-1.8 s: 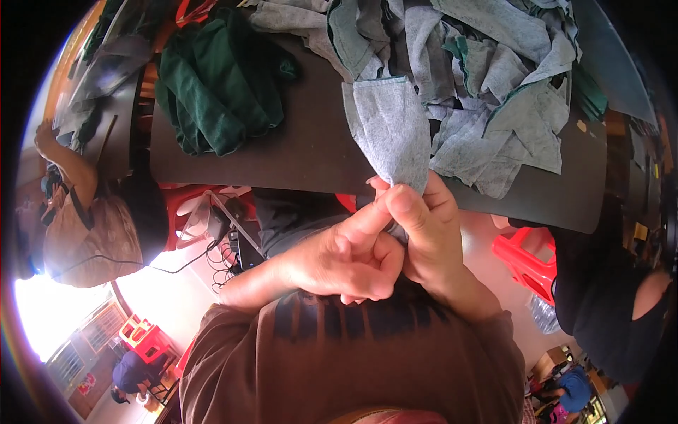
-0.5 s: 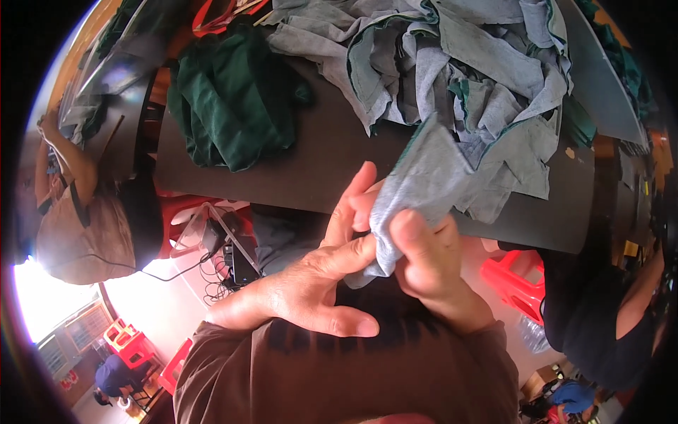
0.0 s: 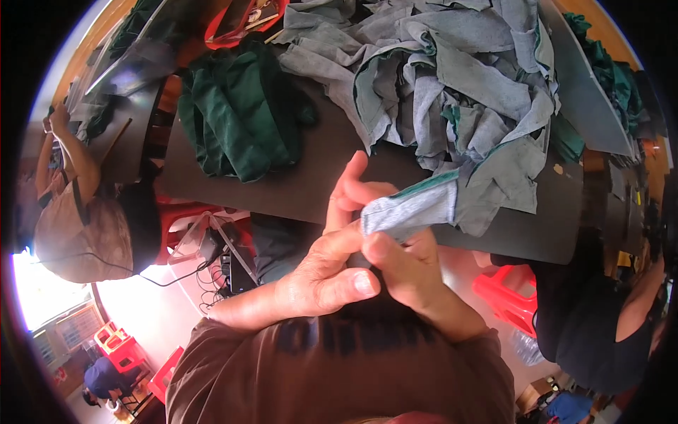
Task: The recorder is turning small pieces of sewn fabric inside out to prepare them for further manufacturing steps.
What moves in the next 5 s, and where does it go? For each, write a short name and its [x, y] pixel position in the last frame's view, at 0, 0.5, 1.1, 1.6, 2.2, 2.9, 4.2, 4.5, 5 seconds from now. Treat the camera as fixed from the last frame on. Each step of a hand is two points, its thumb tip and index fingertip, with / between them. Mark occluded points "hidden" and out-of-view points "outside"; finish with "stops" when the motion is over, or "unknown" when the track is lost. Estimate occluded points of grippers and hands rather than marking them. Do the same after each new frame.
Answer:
grey and green sewn fabric piece: [405, 210] [378, 230] [376, 232] [388, 239] [385, 225] [389, 232] [405, 215] [404, 221] [397, 238]
left hand: [369, 299]/[404, 222] [362, 290]/[391, 242] [380, 269]/[402, 239] [388, 271]/[400, 256] [377, 223]/[381, 207] [380, 244]/[389, 220] [393, 233]/[382, 218] [394, 240]/[384, 233] [344, 225]/[356, 230]
right hand: [373, 245]/[358, 184] [403, 230]/[342, 210] [401, 255]/[386, 203] [400, 249]/[416, 223] [385, 245]/[403, 236] [400, 239]/[413, 227] [395, 237]/[410, 221] [409, 222]/[413, 206] [422, 235]/[424, 230]

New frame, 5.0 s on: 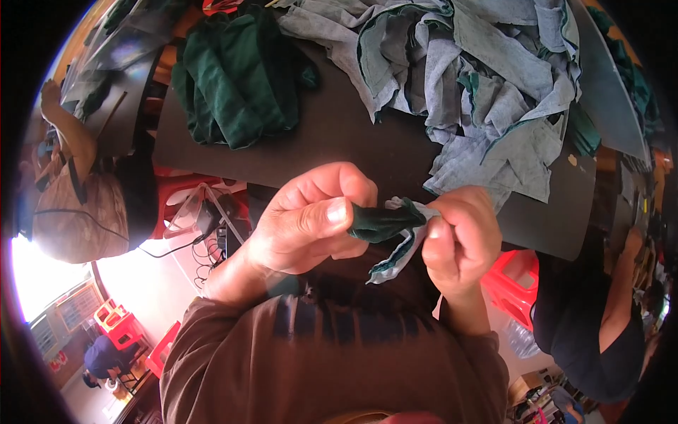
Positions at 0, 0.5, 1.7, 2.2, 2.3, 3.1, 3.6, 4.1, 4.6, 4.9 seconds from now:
grey and green sewn fabric piece: [400, 219] [409, 219] [416, 221] [419, 214] [421, 219] [456, 189] [431, 166] [440, 253] [396, 189] [385, 174]
left hand: [340, 201]/[354, 207] [397, 232]/[402, 190] [371, 221]/[397, 185] [376, 241]/[381, 206] [376, 244]/[383, 211] [388, 260]/[432, 201] [369, 244]/[409, 178] [342, 296]/[410, 199] [380, 216]/[388, 174] [374, 202]/[372, 161]
right hand: [428, 218]/[431, 212] [422, 217]/[428, 212] [433, 223]/[435, 210] [460, 270]/[401, 197] [449, 249]/[405, 191] [472, 222]/[408, 176] [409, 208]/[408, 209] [363, 240]/[363, 241] [387, 237]/[366, 252] [380, 219]/[401, 198]

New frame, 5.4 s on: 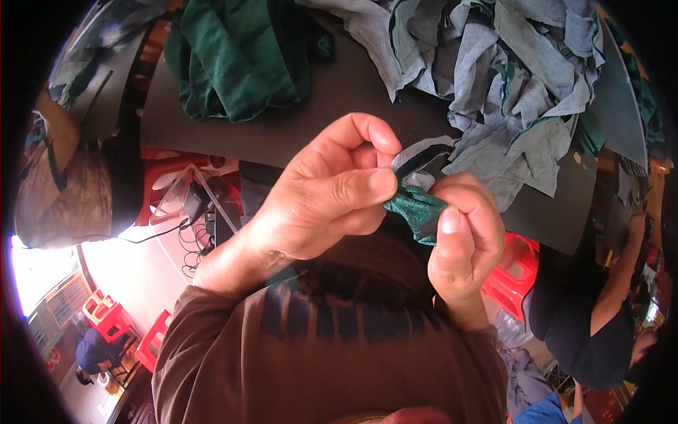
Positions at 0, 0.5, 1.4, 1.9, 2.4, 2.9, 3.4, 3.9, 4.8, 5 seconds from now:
grey and green sewn fabric piece: [415, 191] [422, 184] [421, 193] [418, 196] [435, 172] [426, 203] [455, 203] [435, 170] [442, 190] [445, 173]
left hand: [388, 176]/[391, 146] [399, 207]/[389, 139] [399, 204]/[399, 174] [393, 211]/[403, 200] [385, 206]/[417, 182] [396, 225]/[429, 187] [398, 240]/[432, 213] [391, 271]/[414, 164] [362, 245]/[413, 186] [344, 200]/[401, 172]
right hand: [437, 212]/[432, 200] [422, 221]/[435, 197] [424, 218]/[425, 212] [440, 210]/[434, 205] [435, 186]/[445, 182] [458, 219]/[417, 178] [481, 205]/[452, 177] [422, 204]/[396, 185] [406, 221]/[407, 205] [409, 214]/[407, 198]

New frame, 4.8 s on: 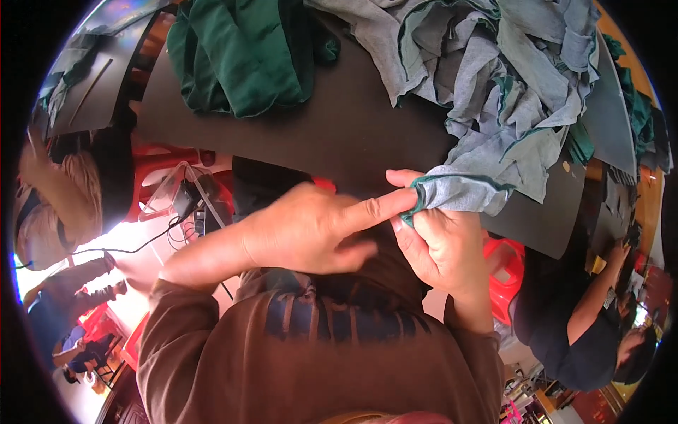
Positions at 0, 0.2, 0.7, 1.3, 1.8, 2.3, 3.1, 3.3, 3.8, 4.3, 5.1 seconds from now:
grey and green sewn fabric piece: [436, 193] [439, 177] [404, 188] [385, 195] [400, 198] [404, 205] [370, 232] [361, 248] [365, 270] [392, 236] [396, 219]
left hand: [357, 245]/[408, 189] [339, 201]/[397, 175] [309, 257]/[388, 190] [319, 276]/[401, 201] [312, 256]/[408, 202] [303, 265]/[368, 284] [349, 254]/[356, 235] [347, 258]/[354, 240] [360, 284]/[362, 260] [378, 255]/[383, 227] [397, 203]/[390, 193]
right hand: [401, 222]/[402, 207] [404, 215]/[402, 200] [369, 254]/[369, 228] [401, 199]/[353, 186] [464, 192]/[393, 133] [396, 213]/[351, 199] [386, 238]/[391, 217] [381, 248]/[389, 233] [387, 273]/[398, 271] [392, 253]/[414, 247] [398, 235]/[423, 214]

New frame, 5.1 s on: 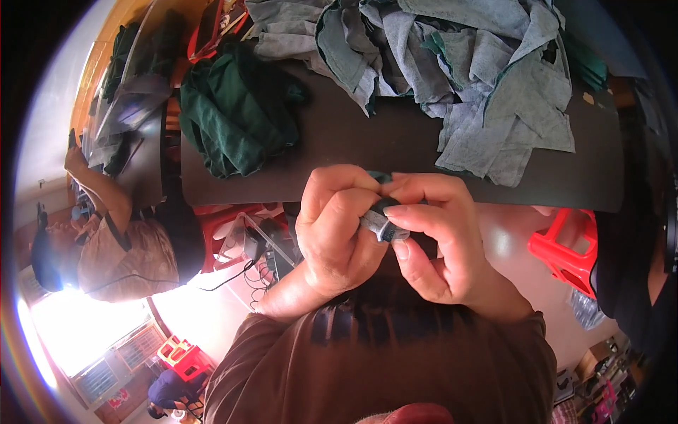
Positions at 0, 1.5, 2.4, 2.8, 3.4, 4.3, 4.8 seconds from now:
grey and green sewn fabric piece: [383, 222] [405, 222] [388, 202] [385, 199] hidden hidden hidden
left hand: [386, 206]/[374, 199] [373, 224]/[371, 193] [365, 207]/[359, 157] [355, 183]/[346, 132] [222, 83]/[175, 56] [495, 102]/[484, 88] [518, 67]/[513, 53]
right hand: [396, 235]/[394, 211] [413, 225]/[421, 207] [416, 215]/[418, 205] [426, 212]/[423, 200] [375, 238]/[372, 222] [368, 271]/[363, 260] [399, 244]/[395, 236]

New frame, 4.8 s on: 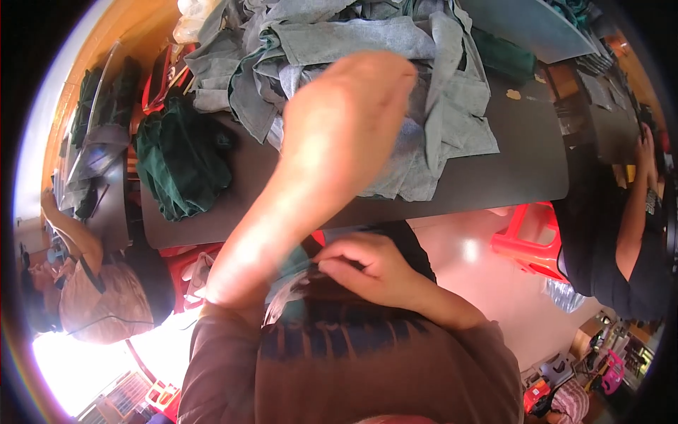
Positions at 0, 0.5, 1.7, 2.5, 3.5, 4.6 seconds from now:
grey and green sewn fabric piece: [446, 48] [444, 31] [283, 208] [285, 226] [279, 223] [298, 213]
left hand: [408, 85]/[404, 72] [424, 101]/[419, 48] [303, 260]/[280, 255] [299, 251]/[292, 247] [298, 248]/[299, 239] [303, 270]/[302, 238]
right hand: [327, 268]/[323, 261] [336, 268]/[331, 261] [316, 235]/[324, 214] [309, 246]/[315, 244] [311, 237]/[311, 227] [319, 232]/[312, 224]

